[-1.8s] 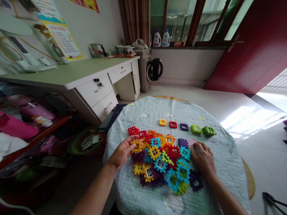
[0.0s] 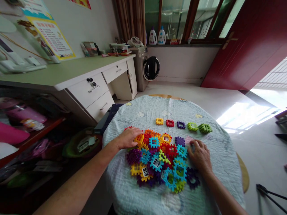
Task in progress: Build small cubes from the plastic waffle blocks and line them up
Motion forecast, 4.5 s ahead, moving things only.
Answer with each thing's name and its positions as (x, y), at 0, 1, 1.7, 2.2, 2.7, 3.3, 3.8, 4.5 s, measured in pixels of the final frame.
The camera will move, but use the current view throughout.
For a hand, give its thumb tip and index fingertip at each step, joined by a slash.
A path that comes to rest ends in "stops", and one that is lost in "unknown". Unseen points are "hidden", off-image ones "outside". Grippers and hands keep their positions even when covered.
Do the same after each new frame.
yellow square waffle block: (139, 139) (143, 135) (162, 121) (162, 121) (161, 121) stops
left hand: (137, 143)/(145, 136) (140, 141)/(145, 135) (160, 127)/(160, 120) (161, 125)/(161, 120) (161, 126)/(160, 120) (160, 126)/(162, 116) (157, 141)/(160, 139) (152, 139)/(156, 138)

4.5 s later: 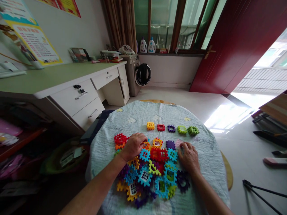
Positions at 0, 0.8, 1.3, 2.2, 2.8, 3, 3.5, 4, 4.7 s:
yellow waffle block with window: hidden (144, 147) (142, 145) (142, 145) (142, 145) (143, 143) (146, 144) (150, 123) (151, 124)
yellow square waffle block: hidden hidden (133, 162) (130, 151) (133, 147) hidden hidden hidden hidden
left hand: (142, 145)/(146, 144) (144, 152)/(145, 143) (134, 142)/(137, 138) (132, 156)/(133, 148) (134, 152)/(135, 142) (143, 147)/(143, 140) (144, 149)/(144, 144) (151, 128)/(152, 121) (151, 130)/(152, 123)

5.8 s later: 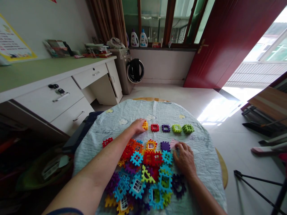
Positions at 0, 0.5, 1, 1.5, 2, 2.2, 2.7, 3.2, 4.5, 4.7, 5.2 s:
red square waffle block: hidden hidden (126, 155) (126, 155) (126, 155) (126, 155) (127, 153) (145, 146) (147, 145) (147, 144) (145, 143)
red waffle block with white window: (107, 142) (114, 144) (119, 146) (119, 146) (122, 147) stops
left hand: (144, 131)/(146, 123) (137, 132)/(138, 119) (107, 144)/(111, 140) (111, 150)/(117, 141) (108, 145)/(111, 137) (108, 144)/(112, 140) (110, 144)/(113, 142) stops
right hand: (175, 151)/(175, 148) (175, 151)/(175, 148) (175, 151)/(175, 147) (176, 150)/(175, 147) (172, 147)/(170, 144) (138, 149)/(136, 147) (125, 148)/(125, 152) (147, 142)/(146, 139) (146, 150)/(148, 139) (147, 148)/(149, 138) (143, 147)/(145, 139)

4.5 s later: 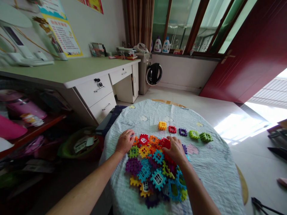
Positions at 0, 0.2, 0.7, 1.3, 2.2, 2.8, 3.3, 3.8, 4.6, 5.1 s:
red square waffle block: (165, 143) (166, 142) (164, 141) (173, 129) stops
red waffle block with white window: (143, 140) (143, 140) (143, 140) (143, 140) (143, 140) (143, 140) (143, 140) (143, 140) (144, 138) (149, 128)
left hand: (134, 136)/(135, 135) (134, 136)/(135, 135) (134, 136)/(135, 135) (134, 136)/(135, 135) (134, 136)/(135, 135) (134, 136)/(135, 135) (134, 136)/(135, 135) (134, 136)/(135, 136) (143, 137)/(143, 140) (148, 128)/(149, 124)
right hand: (165, 147)/(167, 138) (166, 146)/(167, 138) (162, 144)/(164, 137) (173, 134)/(174, 124) (173, 133)/(171, 123) (189, 141)/(189, 134) (193, 150)/(192, 146) (192, 150)/(190, 148) stops

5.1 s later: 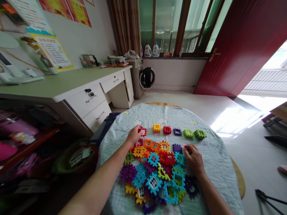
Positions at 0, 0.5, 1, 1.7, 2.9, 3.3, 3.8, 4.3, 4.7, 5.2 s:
red waffle block with white window: (142, 131) (143, 132) (143, 132) (143, 132) (143, 132) (143, 132) (143, 132) (143, 132) (144, 133) (151, 140)
red open-frame waffle block: (139, 142) (138, 142) (134, 132) (134, 137) (144, 131) (143, 131) (143, 131) (143, 131) (145, 132) (151, 139)
left hand: (142, 132)/(143, 128) (134, 142)/(138, 139) (132, 134)/(134, 134) (133, 142)/(134, 137) (143, 136)/(143, 132) (143, 137)/(145, 127) (128, 138)/(128, 134) (130, 138)/(129, 133) (141, 136)/(145, 130) (149, 145)/(151, 138)
right hand: (185, 148)/(184, 148) (184, 148)/(184, 148) (185, 149)/(184, 148) (184, 148)/(183, 148) (185, 149)/(184, 148) (185, 149)/(184, 148) (184, 148)/(183, 148) (184, 149)/(183, 149) (184, 149)/(183, 149) (176, 146)/(175, 143)

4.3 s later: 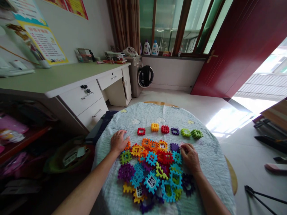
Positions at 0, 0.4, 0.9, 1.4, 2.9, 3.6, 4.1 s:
red waffle block with white window: (141, 132) (142, 132) (149, 140) (149, 143) (164, 128) stops
red open-frame waffle block: (141, 131) (143, 131) (149, 139) (149, 142) (164, 127) stops
left hand: (128, 137)/(127, 132) (139, 135)/(143, 130) (147, 144)/(149, 138) (132, 135)/(131, 129) (128, 135)/(128, 133) stops
right hand: (181, 148)/(180, 148) (181, 148)/(180, 148) (174, 146)/(172, 143) (148, 147)/(151, 140) (166, 133)/(164, 127) (168, 133)/(168, 123) (184, 147)/(182, 145)

